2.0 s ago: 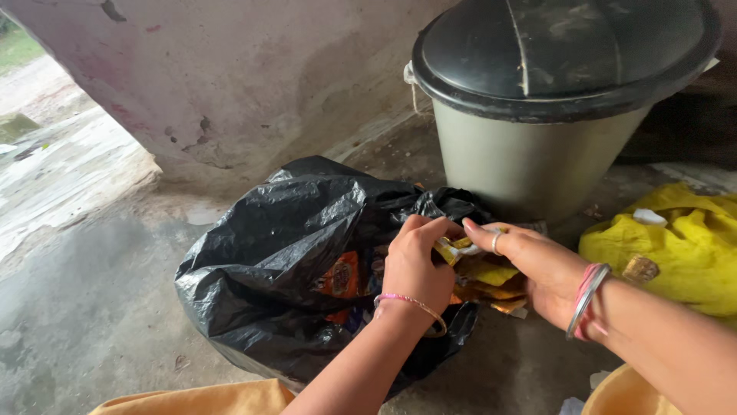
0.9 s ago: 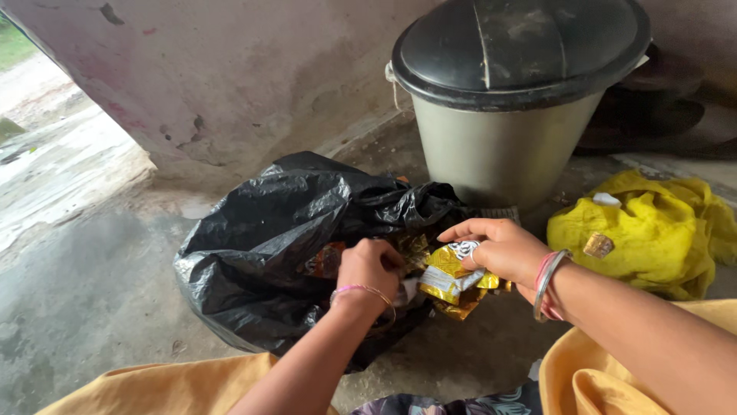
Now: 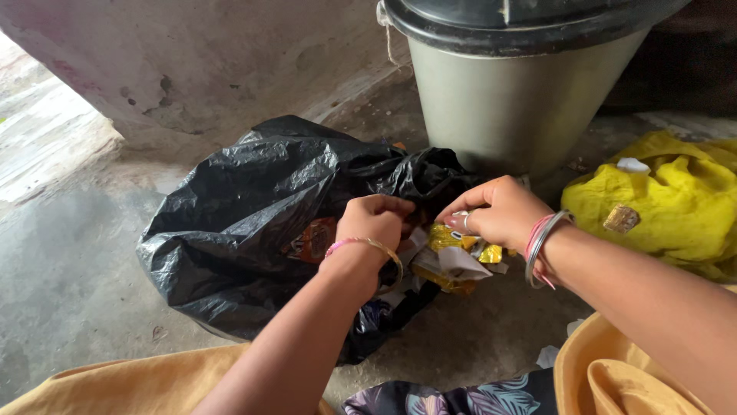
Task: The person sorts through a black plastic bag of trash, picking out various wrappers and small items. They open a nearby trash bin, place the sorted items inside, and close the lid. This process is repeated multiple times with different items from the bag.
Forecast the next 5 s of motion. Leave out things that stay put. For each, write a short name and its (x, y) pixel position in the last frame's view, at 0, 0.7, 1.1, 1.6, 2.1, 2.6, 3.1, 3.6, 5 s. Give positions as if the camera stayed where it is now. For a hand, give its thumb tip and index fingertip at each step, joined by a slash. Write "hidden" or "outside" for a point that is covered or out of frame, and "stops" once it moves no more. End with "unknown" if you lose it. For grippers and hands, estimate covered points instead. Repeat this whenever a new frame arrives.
bunch of yellow snack wrappers: (458, 254) (466, 252) (465, 251) (476, 237) (467, 227) (464, 220) (479, 222) (454, 234) (464, 220)
left hand: (393, 224)/(410, 211) (391, 237)/(391, 216) (409, 208)/(401, 206) (471, 258)/(451, 232) (482, 255)/(443, 204) (459, 237)/(442, 191) (466, 221)/(462, 198) (402, 217)/(397, 222) (446, 193)/(442, 189)
right hand: (448, 223)/(440, 219) (464, 224)/(459, 209) (469, 222)/(457, 206) (452, 193)/(453, 206) (477, 212)/(463, 189) (458, 176)/(459, 201) (448, 182)/(454, 209) (438, 210)/(453, 205) (457, 193)/(451, 177)

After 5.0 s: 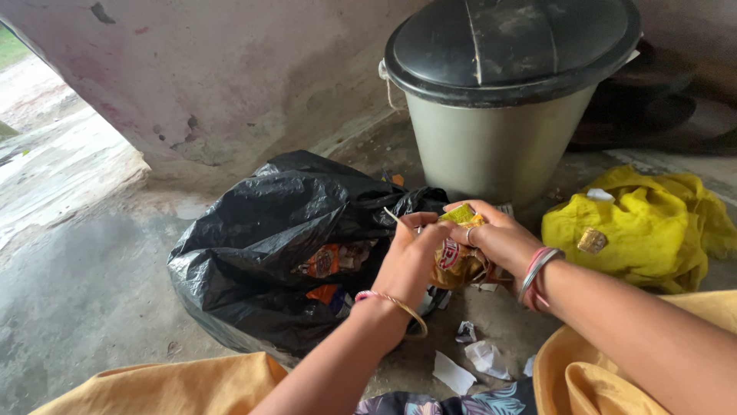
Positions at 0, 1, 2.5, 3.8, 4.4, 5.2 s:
black trash bin lid: (511, 41) (511, 41) outside outside outside outside
bunch of yellow snack wrappers: (458, 251) (444, 249) outside hidden (542, 22) (507, 32)
left hand: (441, 227)/(438, 223) (456, 263)/(442, 231) (405, 12)/(411, 22) (512, 153)/(502, 138) (539, 69)/(510, 50) (432, 74)/(442, 55)
right hand: (452, 227)/(447, 212) (506, 165)/(421, 227) outside outside outside outside/(564, 5)

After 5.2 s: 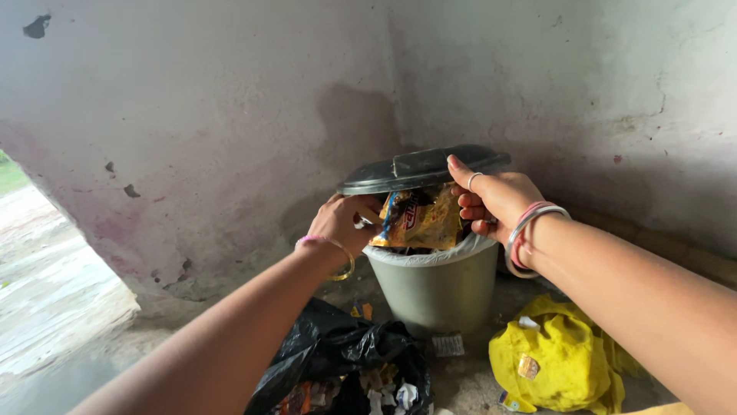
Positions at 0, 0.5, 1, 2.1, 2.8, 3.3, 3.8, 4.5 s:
black trash bin lid: (424, 168) (429, 194) (440, 220) stops
bunch of paper and cardboard scraps: hidden hidden hidden outside (388, 377) (379, 381) (380, 374) (415, 403)
left hand: (383, 227)/(389, 213) (350, 239)/(362, 239) (343, 368)/(343, 351) outside (406, 371)/(402, 369) (396, 376)/(395, 373) (396, 375)/(392, 374) outside/(383, 374)
right hand: (450, 163)/(459, 192) (455, 210)/(465, 237) (407, 346)/(419, 368) (422, 411)/(424, 395) (415, 375)/(408, 369) (407, 374)/(400, 376) (403, 345)/(388, 377) (413, 384)/(410, 386)

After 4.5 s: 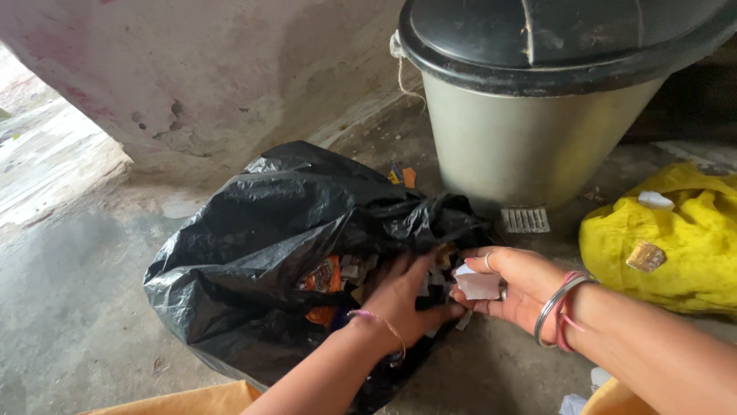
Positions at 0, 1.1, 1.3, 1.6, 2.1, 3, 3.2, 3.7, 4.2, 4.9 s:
bunch of paper and cardboard scraps: (478, 282) (465, 283) (482, 281) (482, 272) (493, 279) (488, 279) (491, 269) (494, 268) (493, 259) (483, 252)
left hand: (452, 313)/(434, 248) (451, 260)/(444, 242) (463, 271)/(473, 249) (413, 258)/(423, 250) (433, 315)/(420, 265) (429, 241)/(437, 241) (423, 264)/(413, 249) (443, 301)/(438, 265) (394, 267)/(394, 258) (422, 251)/(420, 240)
right hand: (471, 261)/(466, 263) (470, 222)/(451, 262) (467, 226)/(449, 258) (468, 241)/(455, 256) (465, 252)/(465, 261) (465, 244)/(464, 263) (482, 242)/(482, 258) (487, 245)/(482, 259) (486, 238)/(488, 254) (474, 231)/(473, 244)

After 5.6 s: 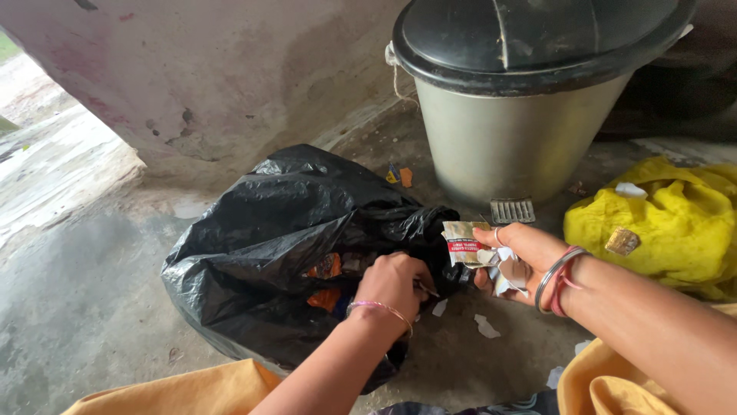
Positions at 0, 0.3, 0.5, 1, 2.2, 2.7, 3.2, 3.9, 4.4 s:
bunch of paper and cardboard scraps: (486, 256) (485, 257) (484, 258) (485, 264) (490, 252) (491, 249) (514, 249) (500, 256) (491, 252)
left hand: (420, 294)/(431, 283) (406, 276)/(421, 263) (403, 263)/(409, 249) (448, 251)/(467, 212) (461, 291)/(471, 281) (462, 335)/(476, 327) (438, 241)/(440, 236) (458, 240)/(447, 192) (454, 238)/(445, 214)
right hand: (474, 232)/(476, 245) (476, 236)/(471, 243) (477, 237)/(471, 242) (470, 224)/(460, 248) (487, 216)/(472, 231) (486, 211)/(474, 223) (507, 213)/(486, 226) (491, 205)/(475, 237) (469, 216)/(457, 238)

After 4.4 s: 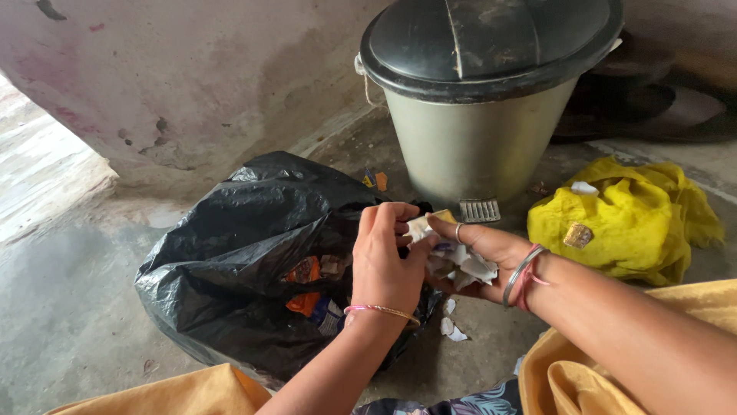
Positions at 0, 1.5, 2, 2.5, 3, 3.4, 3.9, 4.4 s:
black trash bin lid: (491, 37) (491, 37) (491, 37) (491, 37) (494, 24) outside outside outside
bunch of paper and cardboard scraps: (456, 251) (498, 223) (496, 222) (508, 214) (593, 134) (599, 18) outside hidden
left hand: (420, 239)/(411, 216) (460, 270)/(473, 258) (437, 238)/(431, 237) (438, 144)/(432, 139) (432, 67)/(422, 92) outside outside outside
right hand: (437, 217)/(426, 239) (492, 195)/(484, 205) (490, 198)/(481, 204) (509, 183)/(486, 186) (593, 96)/(574, 99) outside outside outside/(432, 1)

